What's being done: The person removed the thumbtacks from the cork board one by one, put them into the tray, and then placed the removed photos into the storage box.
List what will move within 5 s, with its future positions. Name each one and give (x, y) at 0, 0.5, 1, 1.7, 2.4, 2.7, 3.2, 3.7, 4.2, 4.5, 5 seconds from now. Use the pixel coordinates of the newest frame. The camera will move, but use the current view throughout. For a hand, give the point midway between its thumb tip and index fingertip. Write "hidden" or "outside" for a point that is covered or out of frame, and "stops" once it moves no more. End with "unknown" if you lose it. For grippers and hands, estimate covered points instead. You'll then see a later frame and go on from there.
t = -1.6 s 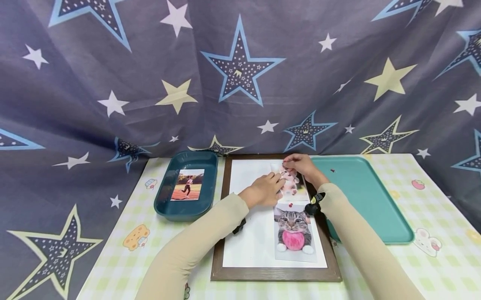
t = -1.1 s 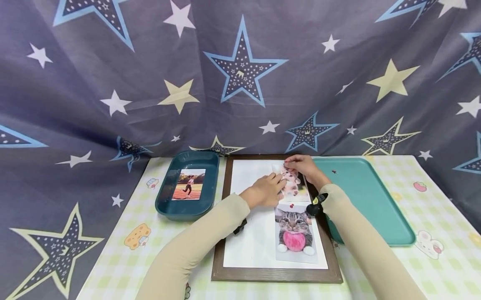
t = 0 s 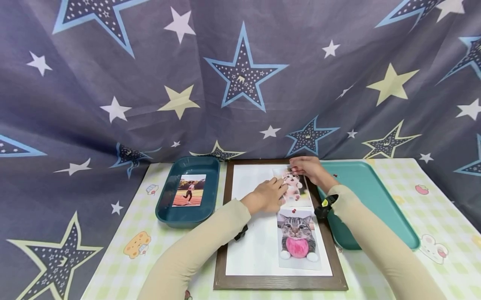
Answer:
red thumbtack: (290, 167) (299, 166) (317, 163) (329, 169) (332, 173) hidden hidden hidden hidden hidden (329, 177)
right hand: (284, 162) (290, 160) (308, 160) (320, 170) (325, 173) (326, 175) (324, 178) stops

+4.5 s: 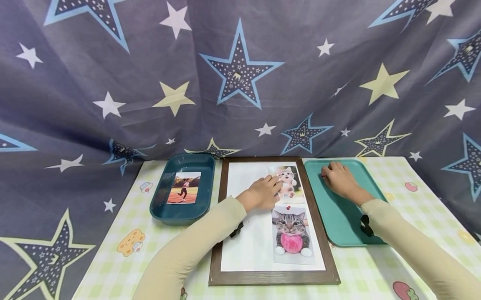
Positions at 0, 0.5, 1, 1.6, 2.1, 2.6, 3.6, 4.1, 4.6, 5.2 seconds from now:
right hand: (317, 176) (316, 175) (301, 166) (292, 162) (290, 160) (292, 162) (292, 166) (291, 170) stops

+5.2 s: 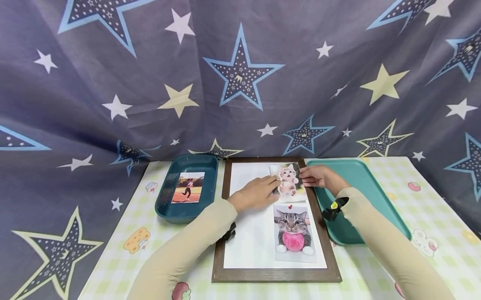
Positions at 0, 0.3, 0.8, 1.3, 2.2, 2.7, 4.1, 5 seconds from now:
white and pink kitten photo: (288, 182) (288, 182) (287, 179) (276, 173) (257, 168) (239, 166) (219, 166) (206, 175)
left hand: (273, 187) (262, 180) (213, 158) (168, 163) (161, 175) stops
right hand: (293, 174) (293, 173) (293, 169) (283, 163) (265, 156) (249, 155) (228, 154) (211, 163)

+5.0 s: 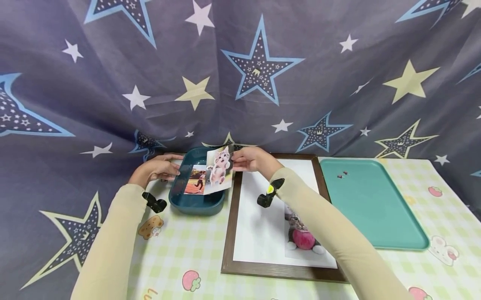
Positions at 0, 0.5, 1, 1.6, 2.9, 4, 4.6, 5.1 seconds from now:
white and pink kitten photo: (219, 169) (216, 171) (215, 172) (214, 174) (208, 174) (205, 175) (202, 177) (199, 180)

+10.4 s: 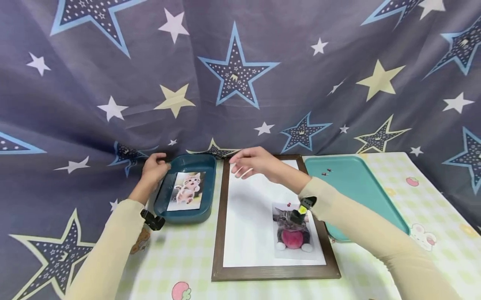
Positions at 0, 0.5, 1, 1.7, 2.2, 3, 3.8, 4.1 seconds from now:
left hand: (163, 160) (214, 159) (266, 203) (282, 231) stops
right hand: (227, 162) (261, 170) (278, 181) (279, 197) (281, 202) stops

